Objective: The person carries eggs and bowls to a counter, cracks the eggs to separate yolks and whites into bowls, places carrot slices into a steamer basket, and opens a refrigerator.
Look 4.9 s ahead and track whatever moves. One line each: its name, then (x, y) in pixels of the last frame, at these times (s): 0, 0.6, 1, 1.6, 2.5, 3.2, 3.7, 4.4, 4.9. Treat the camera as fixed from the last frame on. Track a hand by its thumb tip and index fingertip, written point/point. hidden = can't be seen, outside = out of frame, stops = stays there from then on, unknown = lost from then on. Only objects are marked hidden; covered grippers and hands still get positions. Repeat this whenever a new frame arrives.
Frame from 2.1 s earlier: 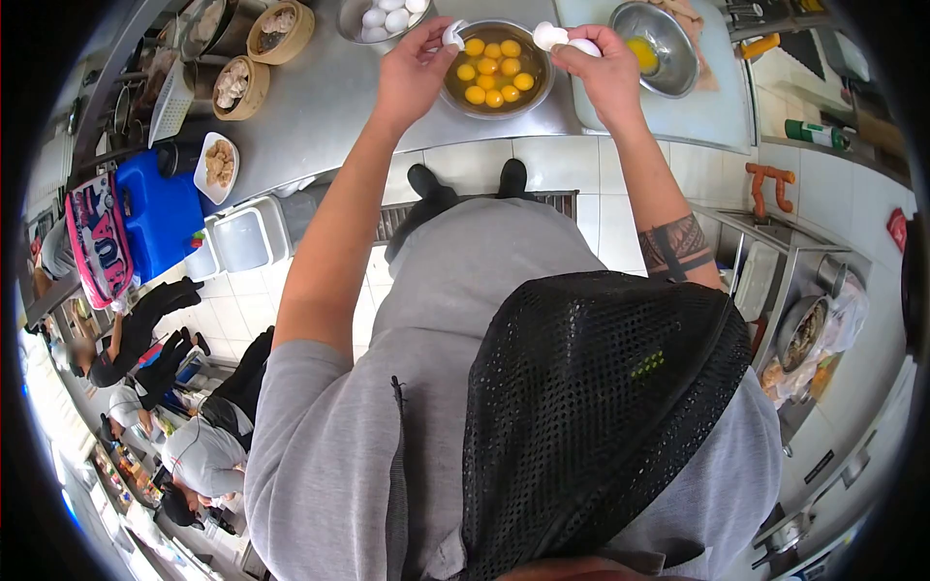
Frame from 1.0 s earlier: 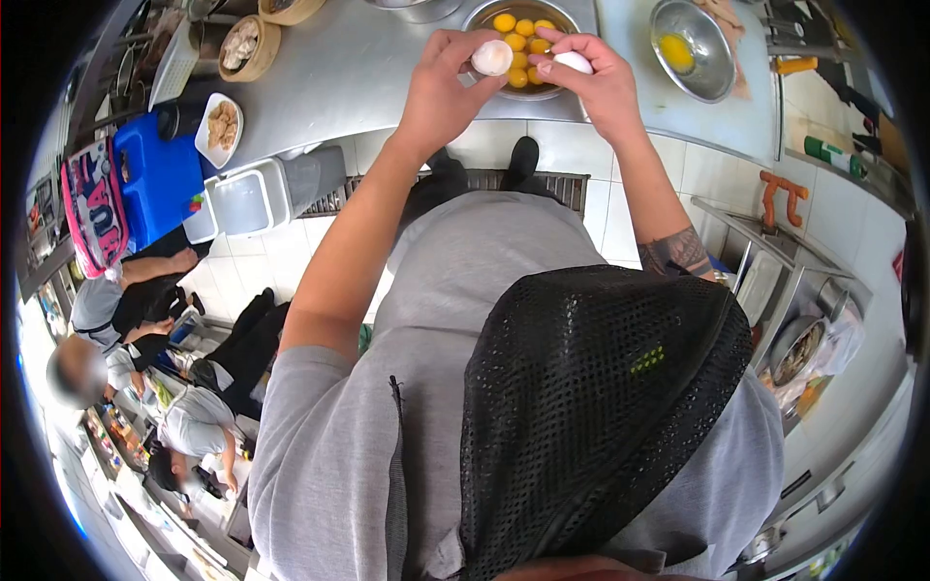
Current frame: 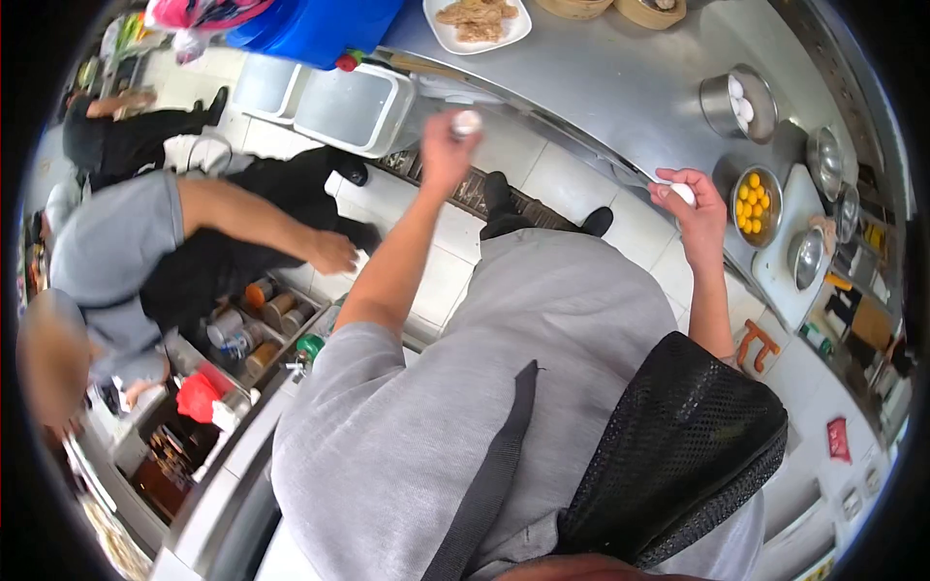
white egg: (466, 123) (360, 121) hidden hidden hidden hidden hidden hidden hidden
white egg: (682, 195) (662, 243) (707, 251) (760, 286) (775, 287) (817, 258) (801, 248) (785, 235) (779, 237)
white egg: hidden hidden hidden hidden (773, 109) (784, 225) (787, 233) (776, 223) (773, 224)
left hand: (479, 133)/(459, 113) (378, 121)/(365, 120) (636, 196)/(641, 186) (733, 93)/(726, 82) (780, 111)/(772, 93) (781, 241)/(790, 221) (780, 244)/(784, 221) (772, 231)/(774, 213) (767, 229)/(774, 215)
right hand: (662, 187)/(670, 177) (646, 244)/(656, 237) (700, 244)/(695, 240) (755, 283)/(750, 280) (781, 277)/(776, 269) (811, 259)/(825, 246) (793, 245)/(798, 234) (778, 235)/(785, 227) (774, 238)/(781, 229)

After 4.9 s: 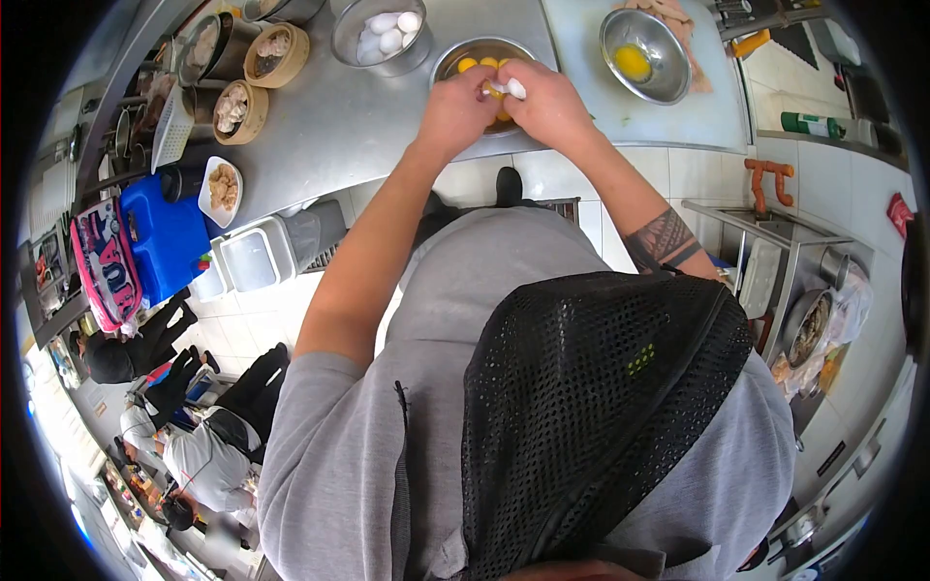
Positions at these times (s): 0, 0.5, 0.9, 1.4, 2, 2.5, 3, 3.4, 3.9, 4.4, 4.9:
white egg: (516, 89) (546, 64) (521, 68) (307, 191) (326, 227) (373, 193) (543, 162) (565, 108) (497, 74) (530, 68) (518, 71)
white egg: (494, 87) (473, 55) (480, 61) (266, 226) (268, 258) hidden hidden hidden hidden hidden hidden
white egg: hidden hidden hidden hidden hidden hidden hidden (403, 18) (479, 86) (488, 85) (483, 77)
left hand: (494, 99)/(493, 76) (466, 65)/(471, 44) (478, 77)/(464, 51) (277, 232)/(254, 224) (265, 265)/(269, 271) (325, 213)/(324, 195) (398, 41)/(381, 34) (408, 22)/(397, 14) (503, 97)/(490, 66) (499, 104)/(486, 70) (487, 89)/(473, 66)
right hand: (510, 97)/(507, 80) (535, 70)/(529, 52) (497, 72)/(506, 58) (298, 201)/(300, 185) (323, 233)/(323, 222) (359, 187)/(370, 179) (523, 156)/(528, 153) (552, 106)/(548, 98) (494, 75)/(490, 40) (510, 76)/(518, 62) (498, 89)/(504, 72)

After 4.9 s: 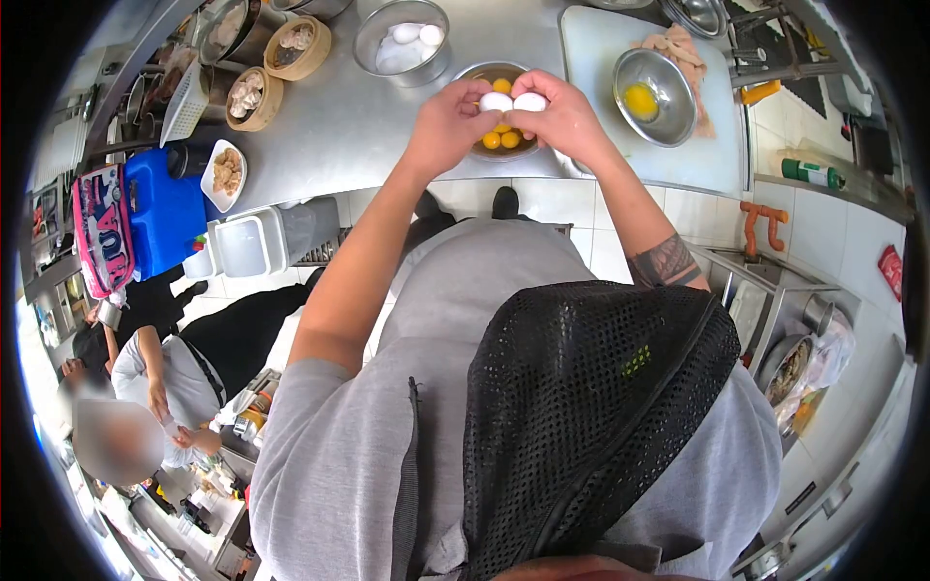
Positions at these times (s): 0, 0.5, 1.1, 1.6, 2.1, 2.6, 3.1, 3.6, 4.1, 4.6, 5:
white egg: (530, 102) (535, 94) (530, 93) (534, 86) (552, 75) (555, 85) (541, 88) (548, 84) (520, 107) (461, 133) (360, 197)
white egg: (496, 103) (506, 96) (504, 94) (507, 78) (521, 65) (523, 78) (509, 83) (482, 83) (384, 124) (289, 177) (254, 228)
left hand: (498, 116)/(488, 90) (506, 108)/(502, 90) (509, 109)/(505, 92) (484, 96)/(495, 73) (492, 81)/(505, 47) (505, 96)/(518, 64) (499, 105)/(506, 67) (485, 102)/(478, 66) (394, 131)/(379, 115) (298, 184)/(294, 159) (255, 236)/(258, 216)
right hand: (508, 117)/(517, 101) (516, 104)/(510, 92) (514, 106)/(512, 94) (522, 94)/(513, 65) (536, 78)/(531, 49) (537, 92)/(535, 61) (523, 96)/(526, 70) (521, 89)/(524, 74) (523, 74)/(508, 85) (462, 104)/(450, 116) (348, 171)/(356, 178)

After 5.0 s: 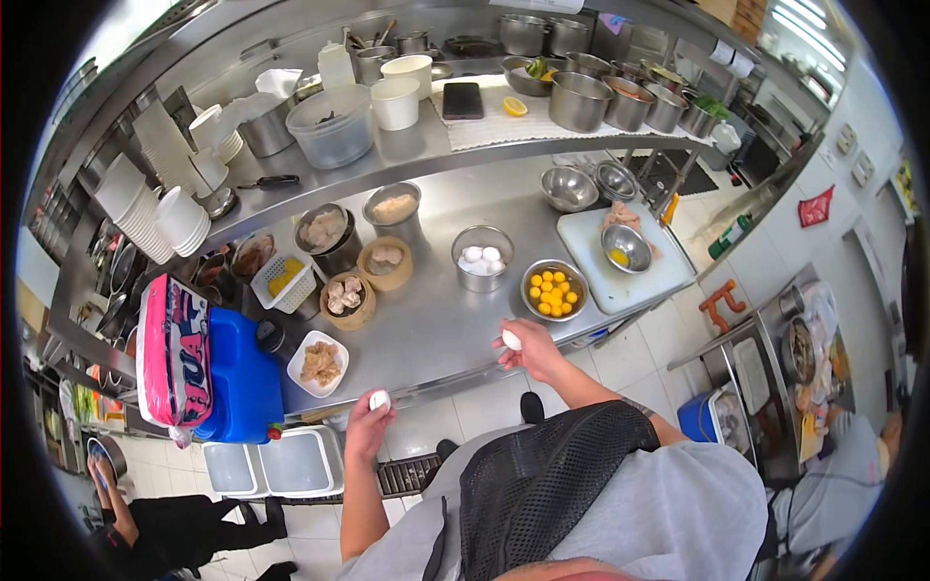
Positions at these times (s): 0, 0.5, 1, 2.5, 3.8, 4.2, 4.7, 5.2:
white egg: (511, 340) (488, 351) (485, 374) (547, 288) (570, 271) (555, 258) (421, 390) hidden
white egg: (379, 401) (319, 472) (316, 473) hidden hidden hidden hidden hidden
left hand: (384, 406)/(381, 391) (318, 464)/(317, 460) (311, 464)/(314, 465) (549, 296)/(539, 281) (559, 285)/(559, 270) (560, 269)/(542, 253) (437, 387)/(415, 382) (328, 481)/(316, 480)
right hand: (506, 320)/(503, 330) (479, 337)/(481, 342) (471, 359)/(478, 365) (552, 288)/(540, 287) (578, 273)/(568, 265) (563, 258)/(557, 251) (507, 322)/(494, 312) (491, 406)/(496, 396)

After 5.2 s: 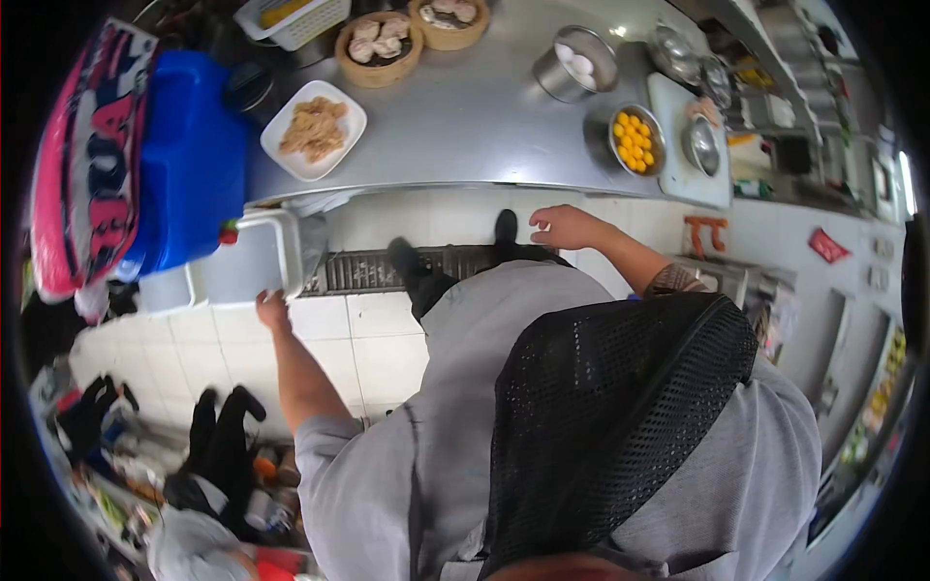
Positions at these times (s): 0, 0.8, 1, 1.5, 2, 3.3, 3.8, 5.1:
steel bowl of many yolks: (635, 141) (635, 141) (635, 141) (635, 141) (635, 141) (638, 121) (638, 93) (636, 89)
left hand: (281, 288)/(266, 286) (361, 261)/(351, 254) (396, 246)/(394, 240) (451, 264)/(451, 236) (577, 192)/(576, 168) (624, 126)/(606, 119) (594, 103)/(582, 99) (729, 175)/(720, 173)
right hand: (534, 239)/(537, 227) (582, 269)/(581, 267) (600, 293)/(600, 287) (610, 307)/(612, 307) (622, 284)/(618, 284) (648, 150)/(642, 148) (650, 119)/(645, 121) (727, 199)/(721, 197)

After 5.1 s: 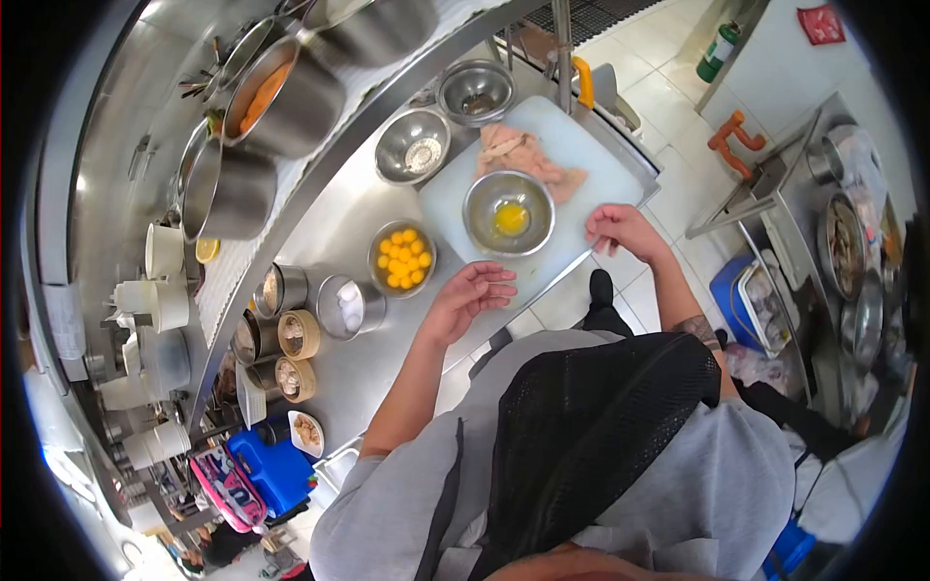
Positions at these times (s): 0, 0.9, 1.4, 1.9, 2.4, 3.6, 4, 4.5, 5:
steel bowl with one yolk: (509, 214) (509, 214) (509, 214) (489, 233) (422, 337) (400, 347) stops
left hand: (486, 284)/(500, 268) (587, 144)/(572, 144) (551, 224)/(540, 225) (459, 348)/(459, 347) (412, 360)/(413, 362) (431, 339)/(413, 319) (388, 407)/(383, 398) (370, 386)/(362, 378) (438, 352)/(425, 347)
right hand: (592, 229)/(588, 232) (600, 161)/(607, 162) (566, 176)/(571, 164) (523, 225)/(527, 225) (459, 326)/(464, 321) unknown

